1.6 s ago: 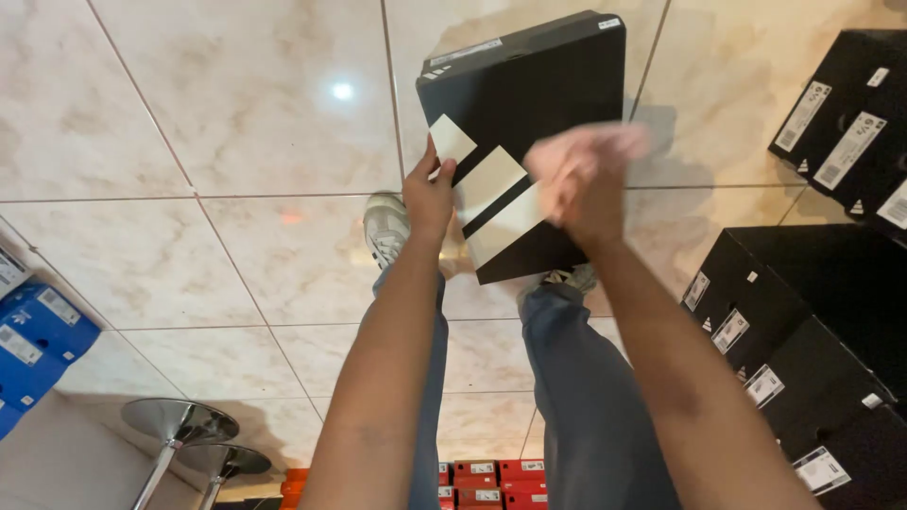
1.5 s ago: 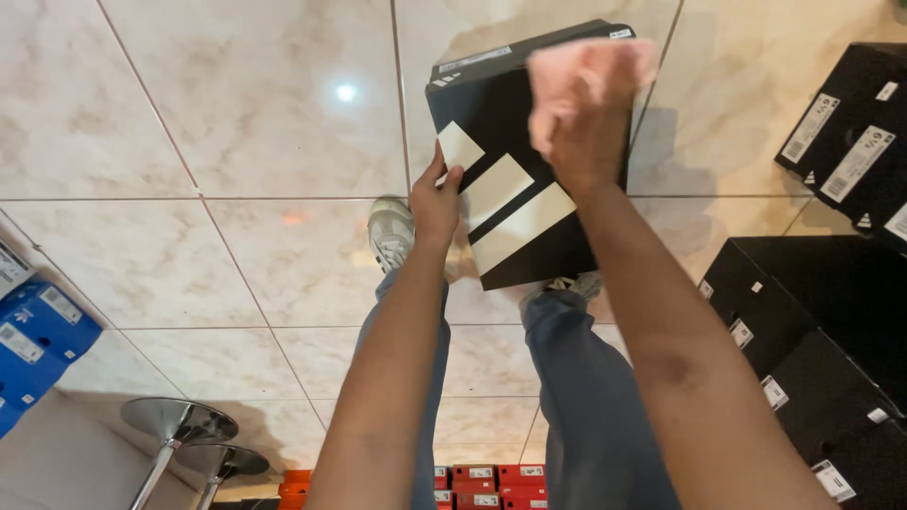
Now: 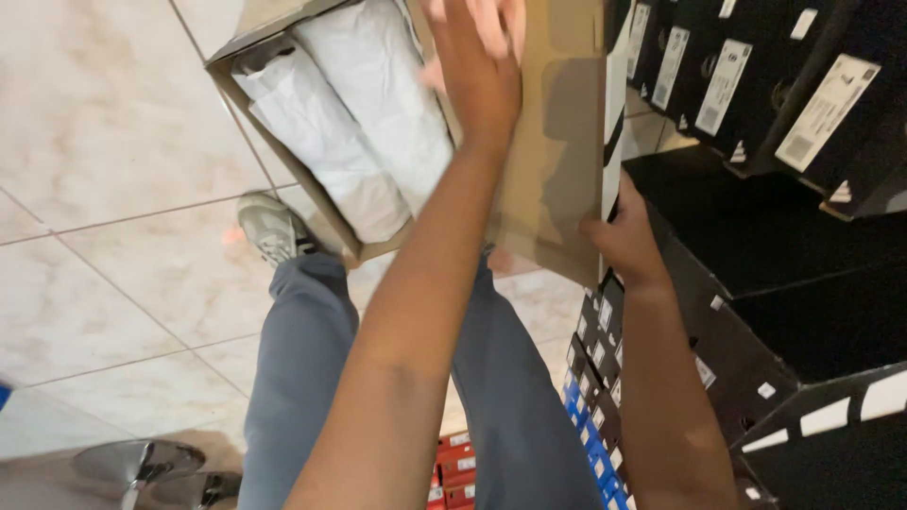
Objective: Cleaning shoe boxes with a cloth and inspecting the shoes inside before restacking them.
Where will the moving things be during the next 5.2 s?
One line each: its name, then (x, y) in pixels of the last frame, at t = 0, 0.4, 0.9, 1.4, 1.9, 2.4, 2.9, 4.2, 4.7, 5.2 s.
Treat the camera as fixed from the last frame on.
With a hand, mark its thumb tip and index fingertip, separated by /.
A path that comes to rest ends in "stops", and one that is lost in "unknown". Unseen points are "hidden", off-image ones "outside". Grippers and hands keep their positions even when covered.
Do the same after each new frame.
black Adidas shoe box: (453, 135) (437, 125) (445, 119) (441, 121) (352, 118) (363, 149) (389, 194) outside outside (878, 498)
pink cloth: (482, 31) (460, 121) (523, 180) (521, 181) (142, 240) (181, 126) (243, 252) outside outside (720, 391)
left hand: (491, 39)/outside (464, 111)/(434, 79) (569, 211)/(590, 188) (551, 201)/(561, 152) (173, 197)/(168, 197) (300, 84)/(247, 64) (274, 184)/(263, 180) outside/(686, 500) outside/(843, 443) (817, 377)/(893, 363)
right hand: (586, 224)/(587, 162) (587, 221)/(585, 167) (586, 230)/(594, 178) (556, 235)/(584, 187) (323, 287)/(304, 262) (436, 211)/(444, 212) (491, 212)/(500, 193) outside outside (653, 503)/(668, 472)

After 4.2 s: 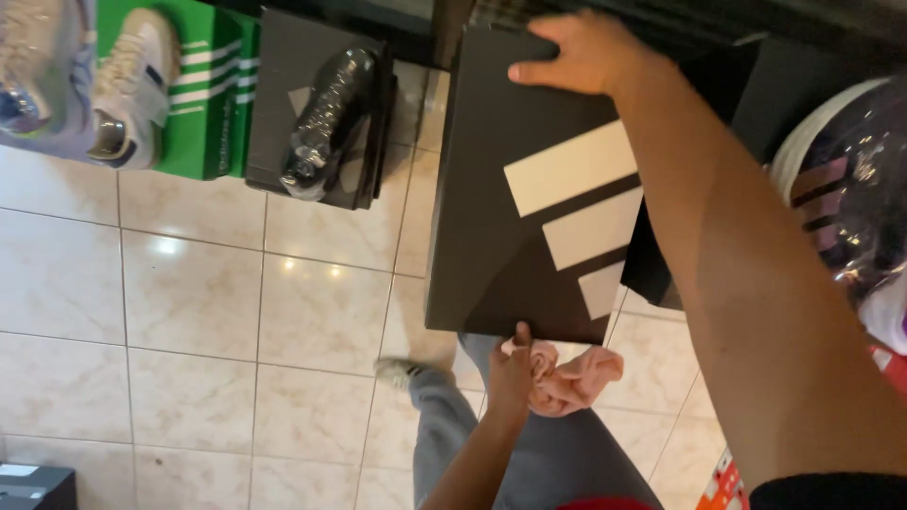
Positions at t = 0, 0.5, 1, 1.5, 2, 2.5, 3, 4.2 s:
black Adidas shoe box: (536, 191) (551, 223) (543, 222) (545, 243) (605, 154) stops
pink cloth: (570, 378) (465, 338) (440, 285) (444, 304) (380, 480) (462, 450) (399, 260) (724, 503)
left hand: (522, 339)/(525, 336) (457, 315)/(415, 278) (436, 237)/(422, 203) (444, 248)/(425, 218) (360, 488)/(366, 458) (393, 501)/(433, 398) (357, 162)/(332, 135) (681, 450)/(717, 433)
right hand: (513, 75)/(528, 24) (592, 202)/(617, 178) (519, 356)/(545, 320) (537, 342)/(565, 312) (559, 379)/(554, 353) (455, 414)/(445, 361) (402, 279)/(442, 229) outside/(821, 509)

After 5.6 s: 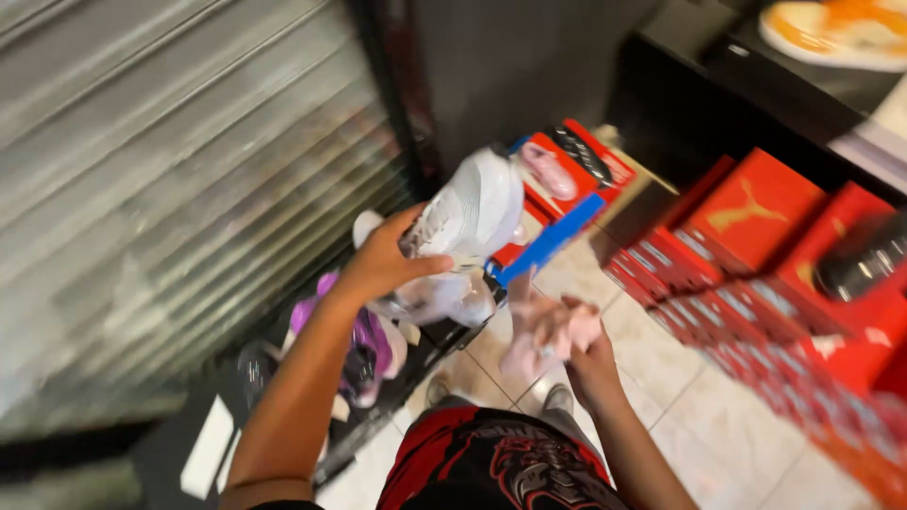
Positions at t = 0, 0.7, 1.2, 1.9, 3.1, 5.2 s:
pink cloth: (548, 334) outside outside outside outside outside
white running sneaker with black heel stripes: (465, 213) outside outside outside outside outside
left hand: (446, 263)/(431, 205) outside/(403, 484) outside outside outside outside
right hand: (557, 336)/(565, 299) outside outside outside outside outside

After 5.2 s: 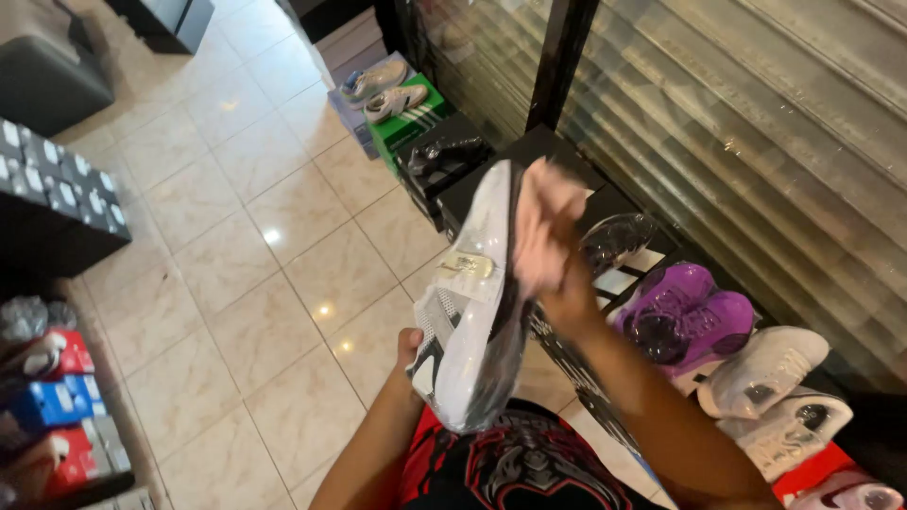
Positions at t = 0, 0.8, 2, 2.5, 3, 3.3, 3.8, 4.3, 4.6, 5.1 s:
pink cloth: (546, 220) (518, 227) outside (744, 509) outside (729, 481) (649, 360) (516, 194) (448, 295) (481, 284)
white running sneaker with black heel stripes: (475, 305) (509, 159) (513, 168) stops
white running sneaker with black heel stripes: (787, 433) (787, 433) (787, 433) (763, 430) (794, 465) outside (551, 357) (469, 314) (455, 267) (449, 213)
small all-white sneaker: (762, 371) (762, 371) (783, 372) (762, 375) stops
left hand: (426, 306)/(425, 263) (493, 183)/(515, 152) (744, 432)/(767, 408) (733, 491)/(697, 414) (763, 492)/(750, 445) (747, 458)/(759, 436) (486, 252)/(531, 255) (469, 221)/(478, 203) (436, 196)/(481, 218) (420, 148)/(468, 159)
right hand: (531, 272)/(548, 286) (519, 228)/(520, 228) outside (761, 508)/(754, 501) outside outside (648, 269)/(676, 241) (466, 242)/(473, 197) (425, 356)/(416, 313) (441, 338)/(453, 289)

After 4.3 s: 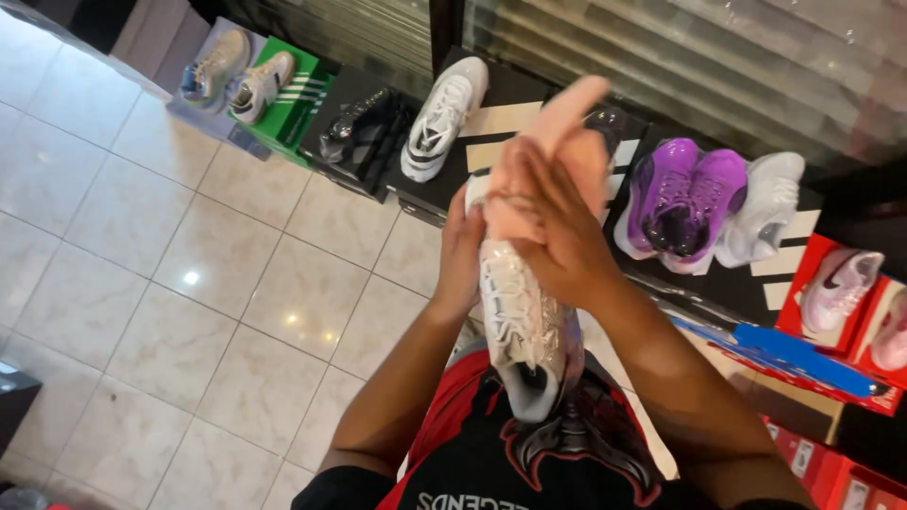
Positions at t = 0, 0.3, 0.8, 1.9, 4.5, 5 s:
pink cloth: (546, 170) (516, 312) (550, 286) (652, 196) (561, 187) (602, 166)
white running sneaker with black heel stripes: (522, 305) (484, 265) (447, 211) (543, 231) (435, 171) (558, 134)
left hand: (477, 212)/(472, 184) (428, 201)/(485, 200) (384, 155)/(440, 139) (555, 326)/(512, 157) (375, 142)/(416, 106) (526, 171)/(522, 94)
right hand: (512, 249)/(494, 194) (528, 387)/(499, 352) (539, 363)/(527, 308) (619, 266)/(659, 181) (575, 187)/(553, 171) (572, 175)/(580, 154)

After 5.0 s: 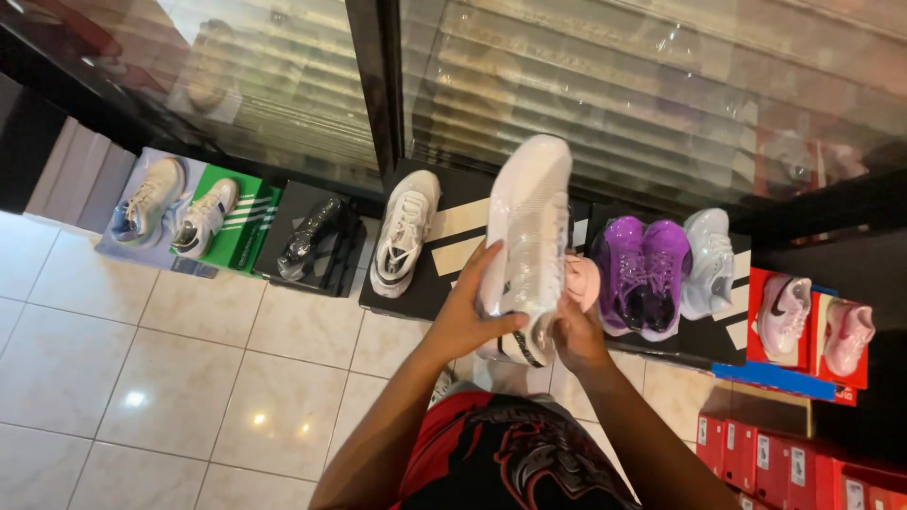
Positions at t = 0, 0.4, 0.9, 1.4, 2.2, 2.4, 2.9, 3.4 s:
pink cloth: (580, 280) (486, 280) (494, 280) (566, 362) (764, 366) (741, 353) (802, 354) (701, 379)
white running sneaker with black heel stripes: (527, 248) (471, 256) (456, 247) (449, 237) stops
small all-white sneaker: (707, 262) (707, 262) (707, 262) (707, 262) (725, 253) (751, 265) (775, 272) (787, 301)
left hand: (525, 325)/(501, 247) (491, 314)/(444, 256) (462, 272)/(437, 239) (495, 275)/(494, 249) (703, 310)/(722, 282) (731, 324)/(742, 301) (758, 340)/(758, 305) (687, 393)/(678, 353)
right hand: (555, 295)/(554, 269) (479, 287)/(488, 261) (480, 282)/(487, 267) (568, 340)/(548, 339) (772, 341)/(750, 331) (757, 321)/(728, 317) (815, 329)/(777, 327) (710, 396)/(688, 362)

